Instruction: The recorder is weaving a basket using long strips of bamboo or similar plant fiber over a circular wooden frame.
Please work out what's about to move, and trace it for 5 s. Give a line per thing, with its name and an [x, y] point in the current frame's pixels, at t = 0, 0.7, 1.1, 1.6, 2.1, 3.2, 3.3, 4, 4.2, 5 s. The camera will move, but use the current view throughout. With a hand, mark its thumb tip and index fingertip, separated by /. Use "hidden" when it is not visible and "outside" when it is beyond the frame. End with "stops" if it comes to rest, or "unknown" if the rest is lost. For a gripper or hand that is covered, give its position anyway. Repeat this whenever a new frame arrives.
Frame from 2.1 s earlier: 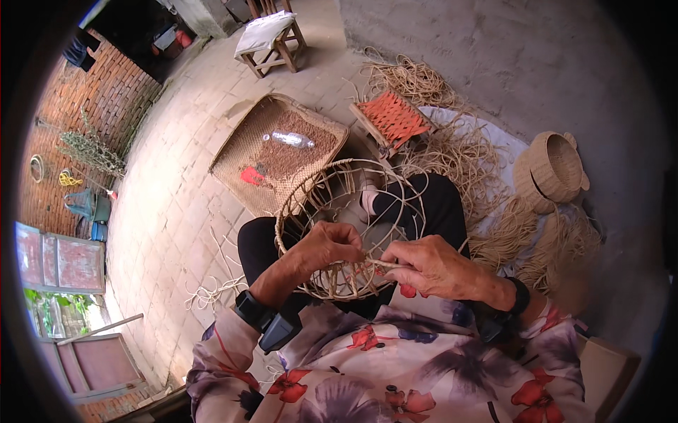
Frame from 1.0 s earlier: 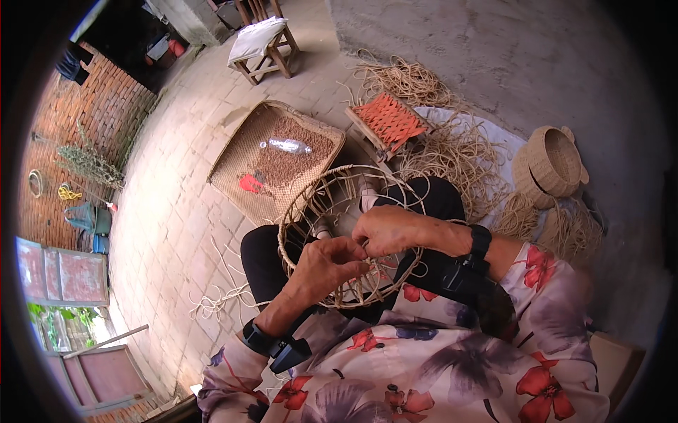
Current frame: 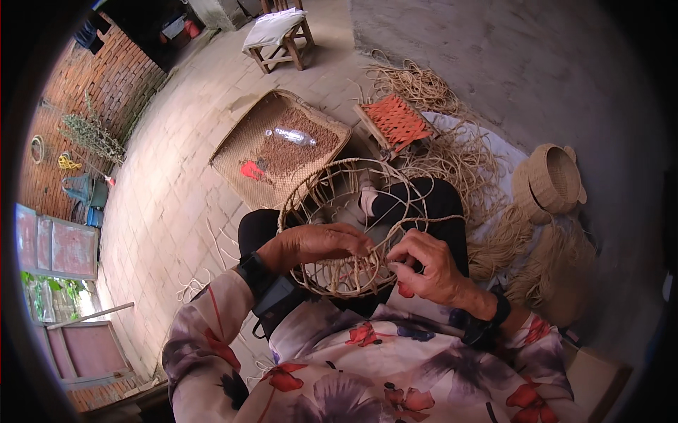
long twisted fiber weaving strand: [390, 237] [390, 235] [394, 235] [387, 251] [390, 248] [385, 250] [384, 248] [387, 247] [388, 253] [522, 188]
left hand: [363, 253]/[376, 256] [368, 253]/[380, 255] [371, 252]/[382, 255] [376, 250]/[385, 251] [376, 248]/[383, 253] [358, 261]/[361, 254] [358, 261]/[362, 256] [367, 245]/[367, 252] [369, 252]/[366, 257] [355, 229]/[354, 234]
right hand: [398, 268]/[396, 259] [389, 269]/[392, 267] [389, 276]/[391, 259] [383, 263]/[387, 249] [394, 243]/[397, 234] [397, 252]/[391, 268] [396, 245]/[391, 263] [400, 249]/[396, 265] [404, 252]/[399, 268] [631, 154]/[627, 151]

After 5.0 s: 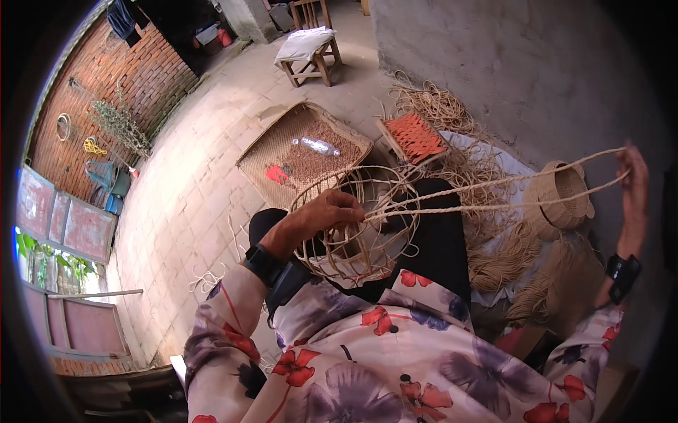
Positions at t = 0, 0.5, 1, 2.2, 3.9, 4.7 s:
long twisted fiber weaving strand: [509, 180] [392, 235] [487, 197] [408, 237] [385, 240] [381, 220]
left hand: [362, 216]/[361, 222] [369, 225]/[367, 231] [363, 219]/[362, 228] [362, 234]/[365, 236] stops
right hand: [618, 147]/[615, 145] [386, 250]/[396, 238] [630, 202]/[625, 202] [375, 254]/[379, 254] [398, 243]/[400, 239] [386, 207]/[387, 202]

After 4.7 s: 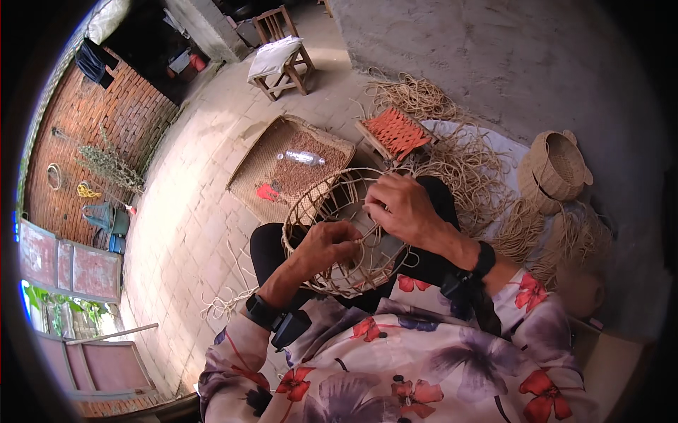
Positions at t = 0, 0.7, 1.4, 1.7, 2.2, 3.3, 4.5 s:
round open basket frame with fiber ribs: [347, 232] [352, 231] [343, 232] [354, 227] [348, 227] [343, 231] [348, 245]
long twisted fiber weaving strand: [373, 227] [366, 235] [414, 208] [495, 215] [434, 249] [480, 203] [370, 216]
left hand: [357, 248]/[358, 243] [360, 249]/[360, 248] [343, 250]/[353, 239] [354, 249]/[360, 245] [358, 238]/[358, 242] [350, 231]/[351, 225] [363, 223]/[360, 217]
right hand: [376, 213]/[377, 208] [376, 237]/[378, 232] [451, 188]/[447, 181] [605, 185]/[603, 185] [470, 205]/[469, 198] [597, 175]/[591, 175] [377, 239]/[375, 226]

